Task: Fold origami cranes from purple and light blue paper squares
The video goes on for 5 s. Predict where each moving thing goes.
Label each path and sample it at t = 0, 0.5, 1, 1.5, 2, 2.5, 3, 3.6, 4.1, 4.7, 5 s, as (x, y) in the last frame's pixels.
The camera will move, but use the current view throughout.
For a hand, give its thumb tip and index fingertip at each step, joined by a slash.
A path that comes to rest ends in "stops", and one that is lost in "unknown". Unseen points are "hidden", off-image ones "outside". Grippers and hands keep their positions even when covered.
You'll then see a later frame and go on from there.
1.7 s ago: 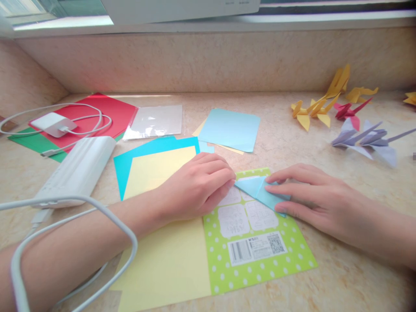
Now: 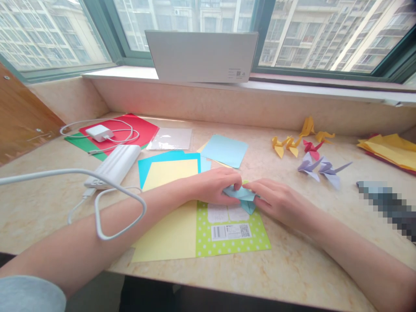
left hand: (237, 202)/(236, 194) (241, 202)/(237, 194) (243, 200)/(239, 193) (240, 199)/(252, 195) (241, 199)/(252, 196) (240, 197)/(254, 195) (240, 198)/(251, 196) (240, 196)/(247, 198) (228, 195)/(230, 188) (239, 182)/(247, 179) (242, 184)/(245, 185)
right hand: (254, 197)/(243, 191) (256, 197)/(246, 196) (255, 192)/(250, 192) (260, 193)/(252, 194) (260, 193)/(253, 194) (261, 191)/(253, 192) (263, 191)/(254, 190) (266, 197)/(255, 204) (255, 201)/(247, 200) (255, 201)/(243, 198) (254, 202)/(243, 201)

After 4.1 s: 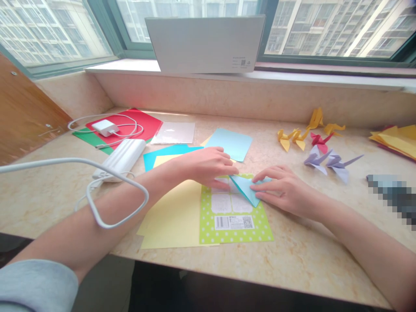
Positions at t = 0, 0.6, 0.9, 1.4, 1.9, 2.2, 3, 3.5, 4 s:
left hand: (231, 187)/(234, 181) (243, 175)/(251, 172) (246, 177)/(249, 178) (245, 190)/(251, 192) (245, 194)/(252, 198) (245, 193)/(251, 198) (244, 197)/(250, 197) (242, 199)/(251, 200) (243, 200)/(251, 200)
right hand: (259, 194)/(251, 193) (259, 194)/(246, 191) (258, 195)/(247, 194) (258, 193)/(247, 192) (258, 194)/(248, 194) (258, 194)/(248, 194) (264, 181)/(255, 182) (261, 184)/(254, 186) (259, 187)/(254, 186)

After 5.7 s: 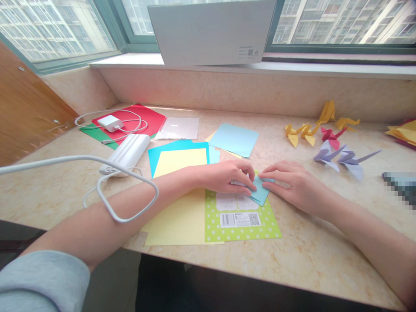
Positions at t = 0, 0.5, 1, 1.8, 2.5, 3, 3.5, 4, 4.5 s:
light blue folded origami paper: (259, 191) (260, 183) (262, 174) (273, 170) (271, 175) (265, 185) (260, 190) (264, 187) (260, 181)
left hand: (250, 194)/(257, 195) (253, 184)/(258, 170) (265, 170)/(256, 181) (240, 155)/(243, 163) (236, 182)/(242, 175) (255, 164)/(243, 187) (259, 177)/(246, 192) (261, 185)/(246, 194) (260, 170)/(247, 190)
right hand: (265, 183)/(259, 183) (268, 177)/(258, 171) (271, 172)/(264, 169) (280, 159)/(278, 159) (274, 162)/(272, 165) (264, 172)/(263, 172) (260, 181)/(253, 180) (265, 177)/(259, 177) (265, 172)/(258, 172)

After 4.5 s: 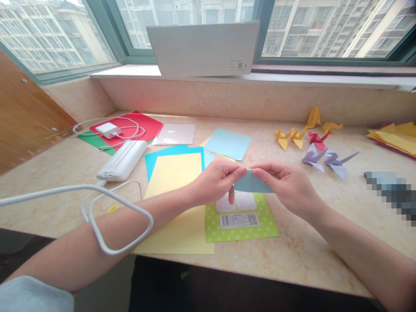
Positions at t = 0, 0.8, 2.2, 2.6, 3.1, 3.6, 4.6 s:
light blue folded origami paper: (250, 182) (265, 171) (258, 188) (258, 189) (257, 193) (248, 190) (249, 177)
green polka-dot paper pack card: (240, 210) (240, 210) (239, 219) stops
left hand: (249, 171)/(238, 190) (232, 169)/(231, 174) (233, 193)/(235, 188) (233, 193)/(234, 188) (233, 188)/(238, 184) (245, 184)/(244, 183) (248, 175)/(247, 181)
right hand: (254, 173)/(248, 174) (268, 160)/(264, 165) (258, 178)/(256, 183) (257, 178)/(258, 184) (255, 182)/(255, 188) (248, 179)/(243, 180) (254, 171)/(257, 158)

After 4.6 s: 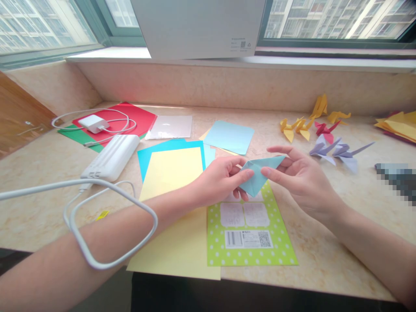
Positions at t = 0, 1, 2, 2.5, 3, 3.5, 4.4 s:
light blue folded origami paper: (257, 174) (250, 175) (250, 185) (253, 173) (256, 170) (258, 170) (259, 177)
left hand: (257, 172)/(254, 178) (253, 163)/(254, 175) (257, 175)/(249, 183) (258, 184)/(259, 185) (257, 179)/(253, 182) (257, 176)/(260, 183) (260, 186)/(257, 198)
right hand: (265, 168)/(266, 152) (263, 181)/(247, 174) (256, 181)/(248, 181) (261, 171)/(251, 168) (264, 169)/(258, 169) (267, 169)/(261, 168) (264, 174)/(263, 181)

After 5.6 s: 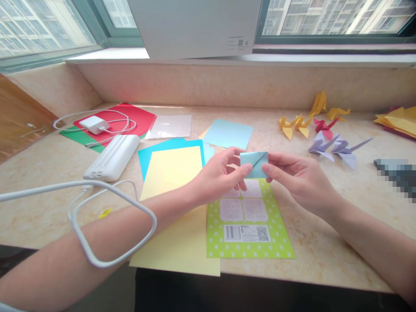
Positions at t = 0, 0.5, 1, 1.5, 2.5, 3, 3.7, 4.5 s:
light blue folded origami paper: (254, 165) (253, 174) (253, 174) (252, 175) (253, 175) (253, 173) (250, 171) (248, 172)
left hand: (256, 167)/(252, 162) (258, 181)/(258, 173) (258, 181)/(259, 172) (258, 182)/(261, 174) (258, 178)/(259, 166) (256, 174)/(259, 163) (251, 171)/(253, 164) (249, 172)/(253, 165)
right hand: (262, 171)/(253, 158) (262, 173)/(255, 160) (262, 175)/(256, 163) (261, 175)/(255, 165) (262, 174)/(254, 160) (265, 169)/(257, 156) (267, 178)/(256, 167) (267, 182)/(254, 176)

